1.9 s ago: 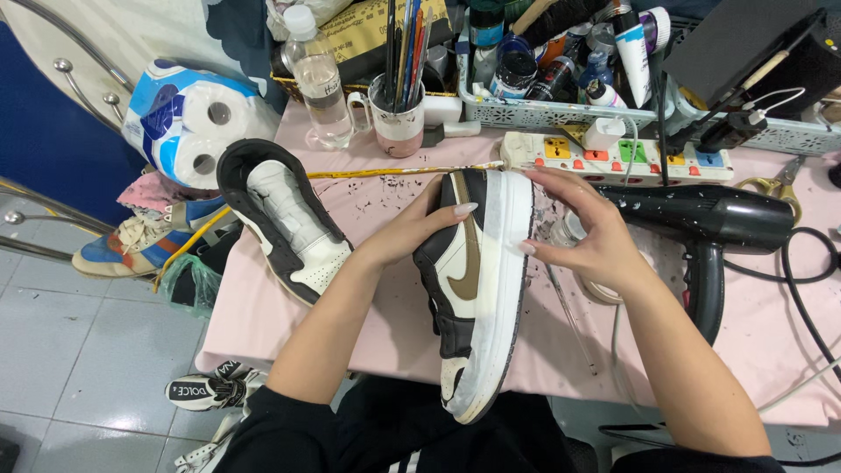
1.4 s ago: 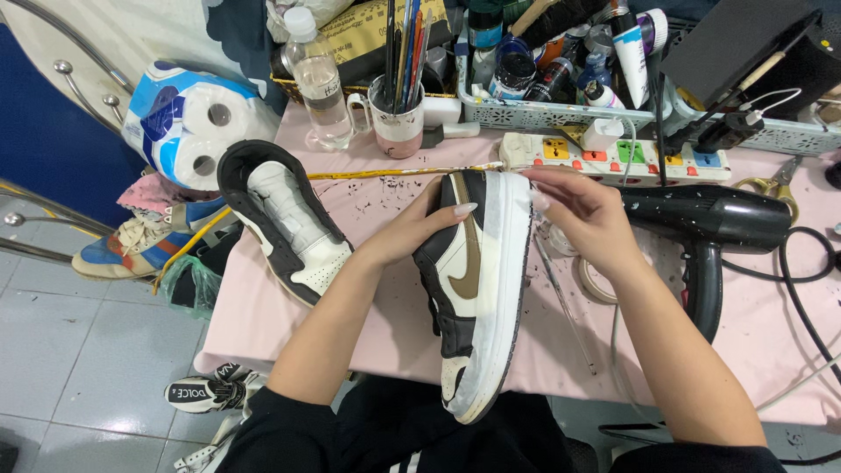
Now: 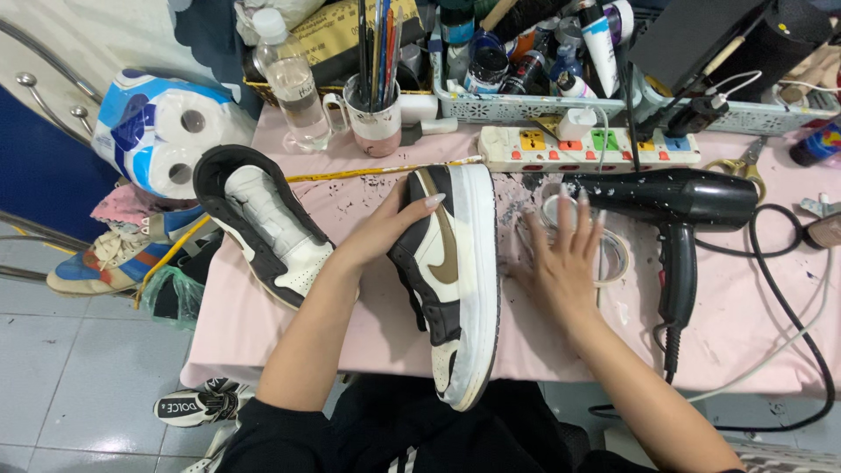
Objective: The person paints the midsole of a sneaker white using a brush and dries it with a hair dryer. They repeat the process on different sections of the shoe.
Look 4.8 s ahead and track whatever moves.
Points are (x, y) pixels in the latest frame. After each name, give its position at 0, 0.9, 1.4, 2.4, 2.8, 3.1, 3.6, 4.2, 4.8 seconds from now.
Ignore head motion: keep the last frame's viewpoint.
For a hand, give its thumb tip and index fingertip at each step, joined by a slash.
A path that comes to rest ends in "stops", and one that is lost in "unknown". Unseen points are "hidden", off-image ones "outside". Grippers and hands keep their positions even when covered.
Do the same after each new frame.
sneaker with brown swoosh and white-painted midsole: (452, 279) (450, 278) (451, 279) (450, 283) (448, 272) (460, 271) (478, 228) (495, 155) (471, 159)
long silver paintbrush: (552, 291) (552, 291) (552, 291) (552, 291) (552, 291) (552, 291) (552, 291) (563, 281) (570, 275)
left hand: (431, 201)/(423, 178) (434, 198)/(426, 176) (432, 201)/(425, 175) (427, 205)/(421, 179) (418, 191)/(410, 184) (414, 190)/(407, 170) (448, 232)/(370, 178) (456, 173)/(497, 178) (430, 180)/(475, 178)
right hand: (506, 267)/(529, 212) (559, 318)/(610, 227) (592, 267)/(588, 259) (580, 223)/(513, 208) (482, 354)/(490, 270) (495, 346)/(503, 263) (511, 307)/(515, 238) (536, 261)/(556, 205) (570, 296)/(587, 279)

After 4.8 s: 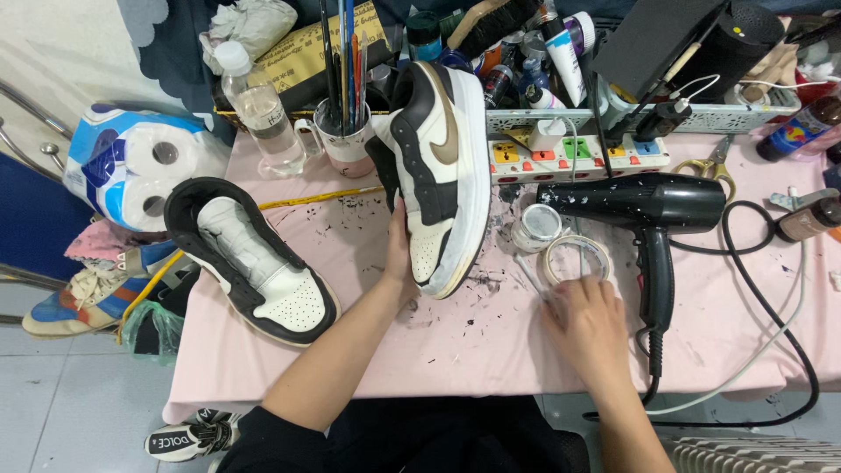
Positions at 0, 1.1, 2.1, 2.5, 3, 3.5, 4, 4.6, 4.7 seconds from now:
long silver paintbrush: (540, 292) (636, 212) (604, 178) (603, 245) (572, 259) (560, 256) (576, 249) (595, 223) (579, 216)
right hand: (546, 308)/(562, 291) (630, 202)/(607, 213) (574, 178)/(566, 185) (566, 227)/(575, 230) (535, 238)/(544, 245) (531, 232)/(538, 242) (540, 227)/(543, 236) (569, 204)/(567, 211) (555, 192)/(560, 200)

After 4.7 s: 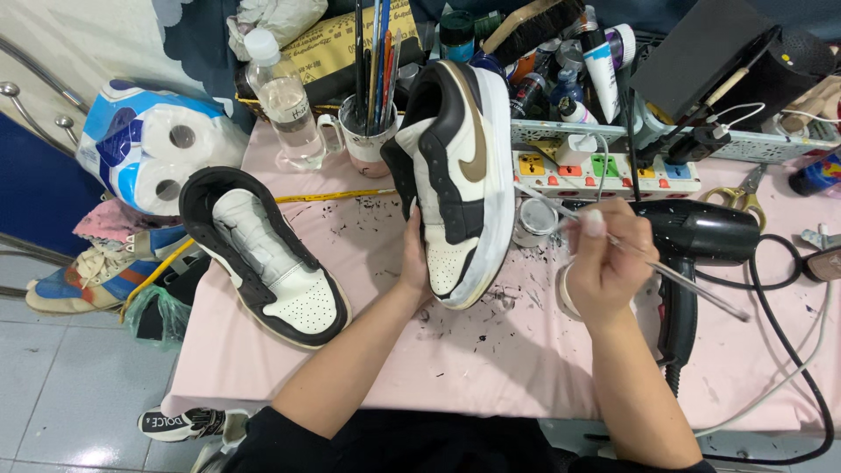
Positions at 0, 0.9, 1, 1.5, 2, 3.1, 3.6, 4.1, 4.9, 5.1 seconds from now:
sneaker with brown swoosh and white-painted midsole: (459, 184) (465, 186) (469, 186) (468, 194) (466, 194) (467, 193) (472, 194) (474, 196) (463, 193) (464, 196)
long silver paintbrush: (631, 251) (643, 264) (643, 221) (634, 248) (634, 156) (641, 133) (609, 133) (638, 136) (692, 185) (657, 205)
left hand: (416, 207)/(459, 196) (417, 209)/(462, 200) (419, 211)/(464, 202) stops
right hand: (594, 215)/(598, 223) (601, 234)/(601, 248) (603, 207)/(600, 219) (584, 217)/(588, 239) (580, 126)/(579, 145) (588, 135)/(588, 156) (576, 110)/(573, 121) (599, 112)/(594, 130) (646, 162)/(631, 192) (657, 184)/(631, 184)

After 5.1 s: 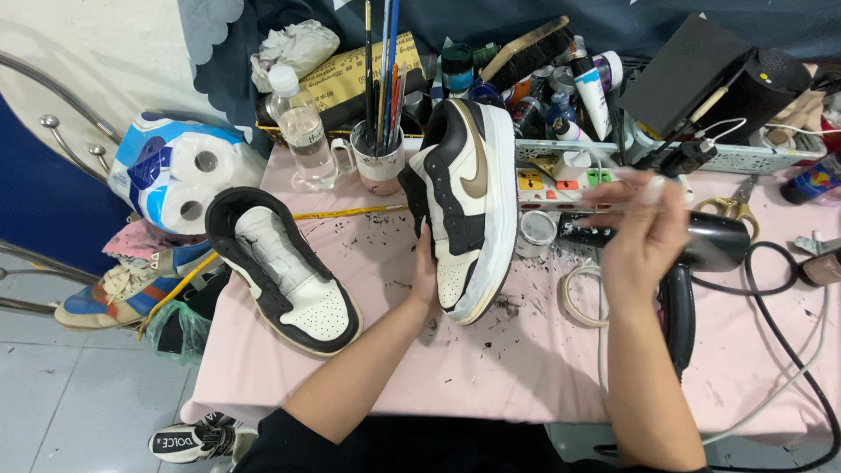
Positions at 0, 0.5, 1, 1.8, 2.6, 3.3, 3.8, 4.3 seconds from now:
sneaker with brown swoosh and white-painted midsole: (468, 208) (485, 210) (464, 237) (467, 230) (455, 224) stops
long silver paintbrush: (644, 206) (571, 244) (536, 274) (638, 218) (618, 235) (572, 287) (566, 334) (565, 334)
left hand: (426, 225)/(470, 218) (447, 230)/(431, 208) (447, 244)/(424, 222) (455, 214)/(452, 202) (441, 208)/(442, 200) stops
right hand: (643, 187)/(620, 189) (550, 252)/(553, 236) (507, 260)/(525, 256) (601, 206)/(602, 223) (593, 232)/(594, 235) (525, 275)/(537, 284) (518, 296)/(534, 307) (520, 297)/(535, 308)

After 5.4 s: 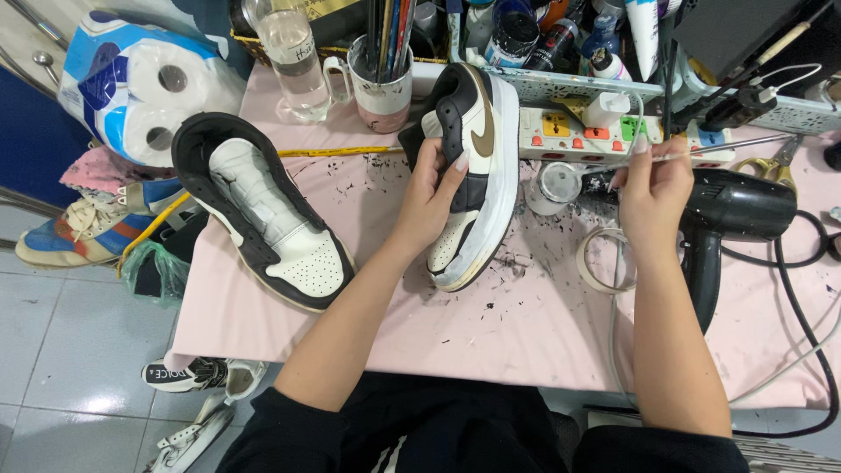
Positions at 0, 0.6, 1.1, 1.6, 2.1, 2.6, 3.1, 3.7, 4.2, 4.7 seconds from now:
sneaker with brown swoosh and white-painted midsole: (474, 175) (474, 174) (473, 174) (475, 173) (474, 173) (474, 173) (474, 173) (473, 175) (472, 183) (429, 254)
long silver paintbrush: (677, 154) (608, 167) (688, 193) (628, 243) (616, 264) (649, 262) (593, 159) (678, 174) (657, 184) (649, 243)
left hand: (464, 159)/(463, 149) (464, 160)/(463, 150) (461, 160)/(461, 150) (463, 160)/(461, 152) (464, 160)/(462, 152) (465, 159)/(462, 151) (464, 159)/(462, 152) (474, 178)/(455, 154) (472, 207)/(436, 172) (505, 279)/(502, 253)
right hand: (639, 142)/(645, 158) (582, 171)/(591, 172) (668, 175)/(666, 199) (588, 213)/(602, 225) (568, 225)/(586, 235) (605, 235)/(614, 243) (567, 169)/(582, 169) (646, 152)/(649, 175) (721, 199)/(707, 195) (542, 274)/(629, 253)

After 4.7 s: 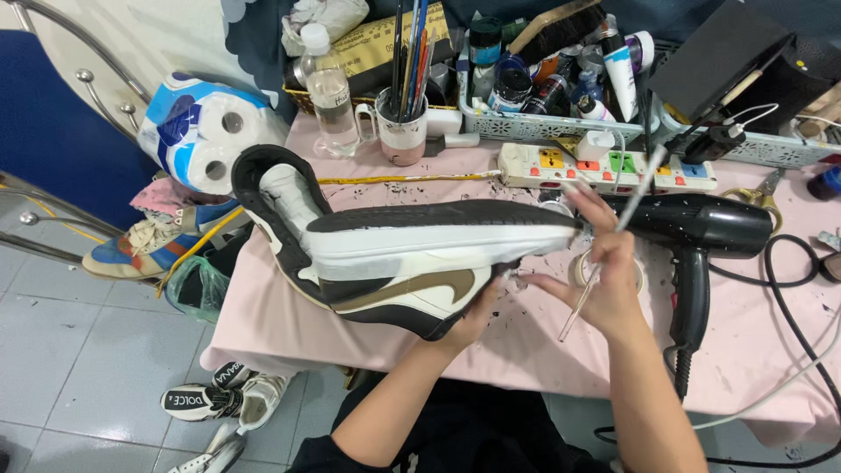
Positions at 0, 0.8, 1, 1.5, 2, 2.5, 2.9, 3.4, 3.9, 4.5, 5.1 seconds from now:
sneaker with brown swoosh and white-painted midsole: (434, 260) (471, 260) (457, 278) (456, 272) (449, 274) (447, 275) (449, 275) stops
long silver paintbrush: (612, 242) (624, 218) (588, 226) (632, 181) (638, 202) (585, 219) (641, 223) (627, 232) (599, 249) (578, 269) (572, 276)
left hand: (499, 281)/(496, 260) (365, 342)/(381, 300) (446, 212)/(455, 164) (468, 197)/(486, 217) (449, 202)/(462, 207) (449, 200)/(465, 211) (452, 204)/(462, 199) (456, 213)/(463, 204) stops
right hand: (529, 274)/(596, 249) (563, 245)/(614, 243) (549, 261)/(591, 257) (560, 214)/(611, 181) (620, 202)/(618, 197) (560, 217)/(572, 218) (609, 200)/(614, 210) (609, 225)/(620, 230) (583, 235)/(592, 243) (551, 254)/(562, 253) (547, 260)/(559, 259)

